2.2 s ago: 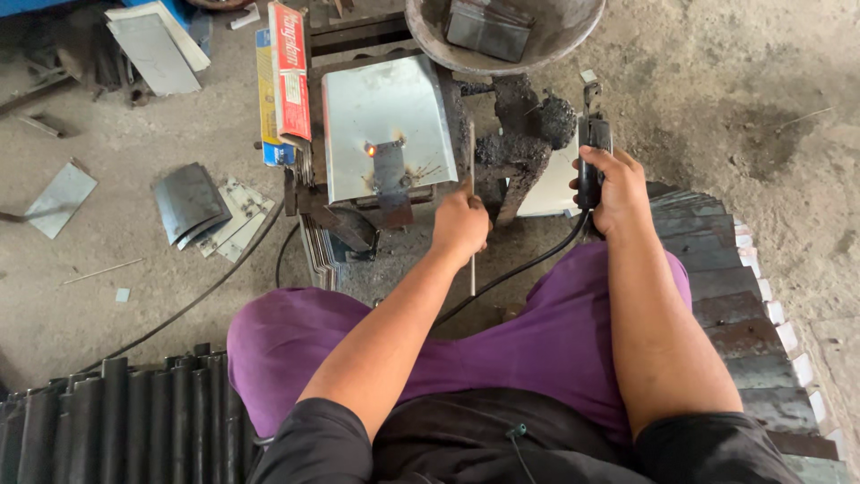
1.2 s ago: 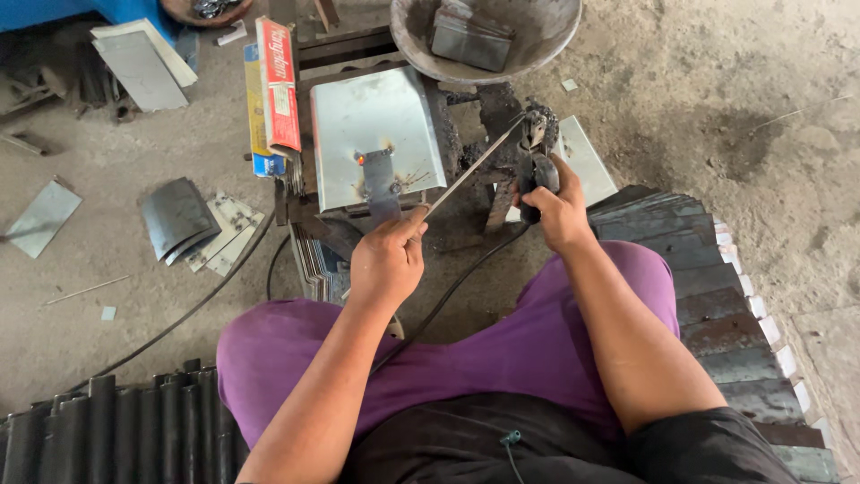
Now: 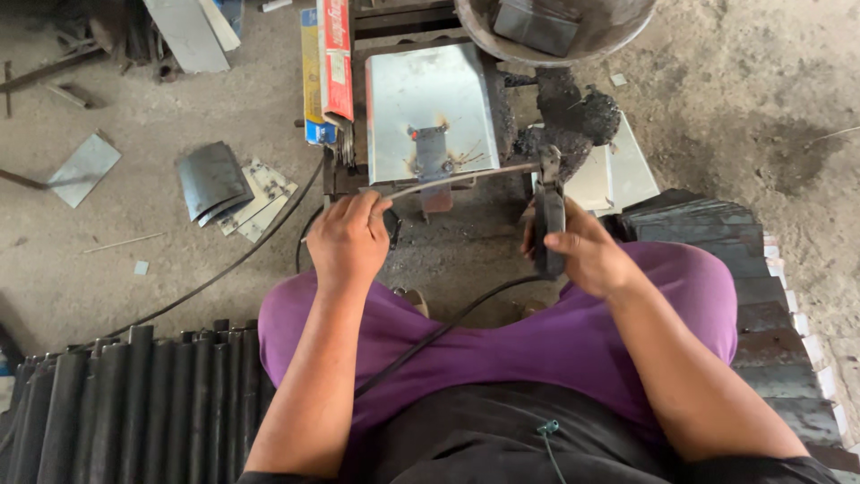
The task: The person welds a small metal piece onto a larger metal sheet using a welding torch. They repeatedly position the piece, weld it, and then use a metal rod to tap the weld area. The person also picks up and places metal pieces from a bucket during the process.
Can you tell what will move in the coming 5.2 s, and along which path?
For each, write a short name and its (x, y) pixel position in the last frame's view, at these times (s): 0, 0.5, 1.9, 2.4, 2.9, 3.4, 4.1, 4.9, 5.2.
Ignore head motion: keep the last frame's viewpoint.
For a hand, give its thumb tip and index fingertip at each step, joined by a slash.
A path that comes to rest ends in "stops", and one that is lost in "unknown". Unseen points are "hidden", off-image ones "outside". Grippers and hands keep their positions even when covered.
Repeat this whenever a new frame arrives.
black welding electrode holder: (548, 215) (589, 227) (537, 257) (571, 238) (588, 230) (587, 224) (534, 249) (616, 198) (618, 199)
thin welding rod: (423, 186) (455, 171) (465, 183) (497, 168) (519, 164) (516, 160) (467, 181) (543, 136) (546, 137)
left hand: (383, 199)/(374, 202) (407, 172)/(393, 168) (455, 213)/(458, 221) (455, 207)/(453, 222) (458, 207)/(454, 228) (457, 209)/(454, 231) (457, 213)/(452, 234) (473, 253)/(459, 256) (473, 253)/(457, 254)
right hand: (549, 239)/(537, 205) (576, 258)/(585, 214) (526, 287)/(550, 228) (544, 273)/(582, 208) (549, 263)/(597, 202) (546, 257)/(602, 189) (537, 277)/(547, 211) (577, 224)/(614, 176) (585, 226)/(611, 184)

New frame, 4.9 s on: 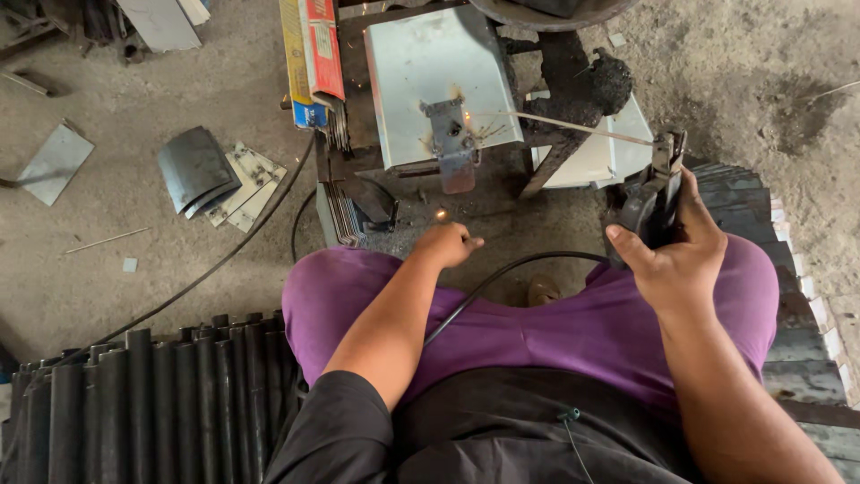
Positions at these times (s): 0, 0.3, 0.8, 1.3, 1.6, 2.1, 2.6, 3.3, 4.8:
black welding electrode holder: (654, 195) (653, 194) (665, 188) (663, 190) (661, 187) (657, 184) (661, 183) (655, 175) (397, 250)
thin welding rod: (571, 126) (573, 126) (584, 123) (584, 125) (580, 124) (580, 124) (582, 121) (575, 119) (374, 182)
right hand: (610, 225)/(651, 170) (616, 224)/(645, 178) (626, 220)/(650, 192) (628, 220)/(650, 190) (624, 218)/(647, 189) (620, 215)/(643, 191) (620, 210)/(649, 172) (616, 213)/(645, 175) (410, 276)/(405, 232)

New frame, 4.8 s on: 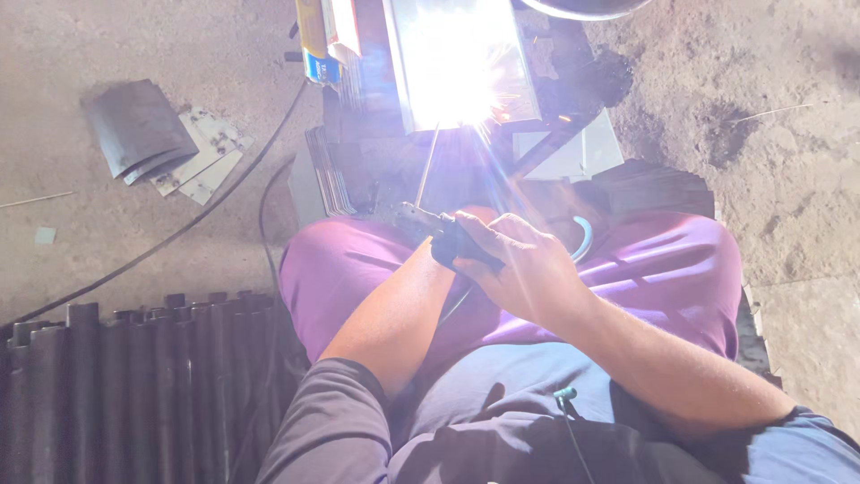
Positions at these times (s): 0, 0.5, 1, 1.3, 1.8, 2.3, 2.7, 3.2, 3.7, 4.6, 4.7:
black welding electrode holder: (447, 235) (448, 229) (447, 229) (450, 228) (449, 222) stops
thin welding rod: (429, 160) (427, 153) (426, 142) (427, 143) (427, 149) (430, 140) (433, 150) (433, 141) stops
right hand: (459, 263)/(459, 216) (457, 257)/(455, 206) (455, 253)/(456, 197) (457, 251)/(458, 200) (458, 250)/(459, 197) (457, 248)/(462, 193) (462, 252)/(464, 200) (458, 245)/(461, 193) stops

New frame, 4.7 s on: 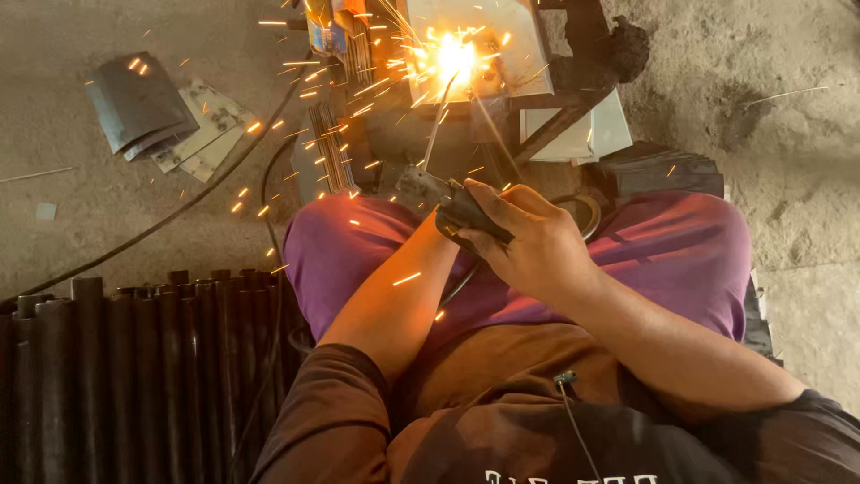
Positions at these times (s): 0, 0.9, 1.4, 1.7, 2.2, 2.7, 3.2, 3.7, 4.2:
black welding electrode holder: (457, 207) (467, 198) (738, 122) (722, 146) (730, 117) (695, 102) (696, 95) (687, 96) (688, 100)
thin welding rod: (438, 121) (444, 115) (626, 67) (709, 46) (681, 2) (595, 51) (610, 48) (599, 52) (593, 48)
metal sheet with welded tab: (474, 43) (474, 43) (474, 43) (474, 43) (485, 67) (496, 79) (522, 65) stops
right hand: (464, 234)/(468, 179) (467, 212)/(473, 176) (820, 112)/(730, 114) (773, 145)/(708, 142) (719, 136)/(700, 127) (663, 151)/(697, 100) (672, 152)/(695, 98) (674, 141)/(685, 91) (668, 136)/(686, 88)

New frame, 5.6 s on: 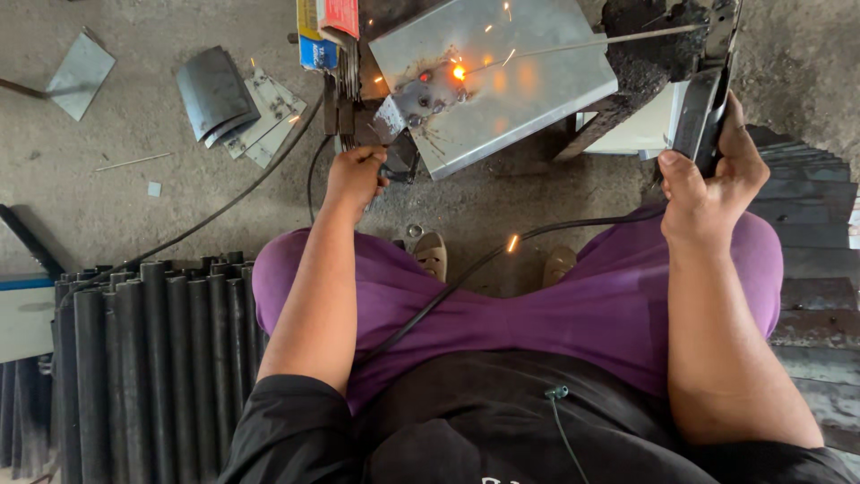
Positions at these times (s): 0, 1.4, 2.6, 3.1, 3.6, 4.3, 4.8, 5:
black welding electrode holder: (701, 97) (708, 100) (694, 102) (688, 110) (687, 107) (823, 260) (772, 275) (755, 280)
thin welding rod: (586, 43) (598, 33) (607, 46) (593, 50) (593, 48) (843, 127) (745, 201) (719, 204)
metal sheet with welded tab: (493, 75) (493, 75) (493, 75) (493, 75) (493, 75) (493, 75) (499, 94) (492, 93)
left hand: (380, 158)/(385, 153) (378, 153)/(383, 149) (374, 156)/(376, 162) (379, 152)/(385, 150) (381, 149)/(387, 145) (457, 249)/(445, 257) (384, 145)/(395, 158) (379, 141)/(384, 153)
right hand: (666, 148)/(709, 89) (669, 142)/(709, 89) (666, 161)/(694, 101) (647, 163)/(703, 88) (645, 162)/(700, 94) (833, 263)/(806, 254) (748, 283)/(729, 301) (772, 269)/(767, 272)

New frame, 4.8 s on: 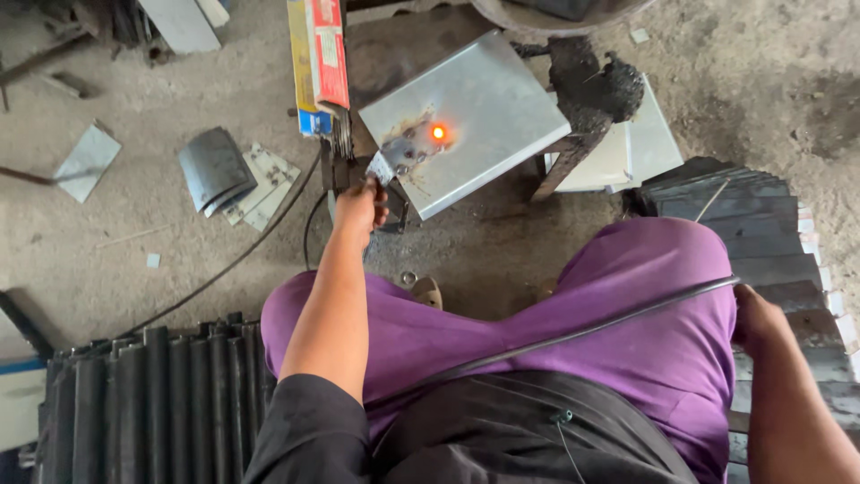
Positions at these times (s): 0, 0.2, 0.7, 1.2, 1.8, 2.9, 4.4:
thin welding rod: (712, 200) (673, 194) (546, 174) stops
metal sheet with welded tab: (464, 124) (455, 123) (579, 85) (706, 131) (763, 135) (622, 135) (622, 135)
left hand: (369, 180)/(380, 191) (363, 176)/(368, 187) (498, 46)/(503, 75) (476, 16)/(521, 51) (322, 178)/(349, 191) (268, 198)/(273, 202) (391, 239)/(374, 241)
right hand: (733, 280)/(719, 300) (752, 263)/(750, 267) (701, 157)/(684, 153) (823, 188)/(804, 177) (793, 128)/(768, 143) (722, 152)/(711, 156) (658, 172)/(651, 154)

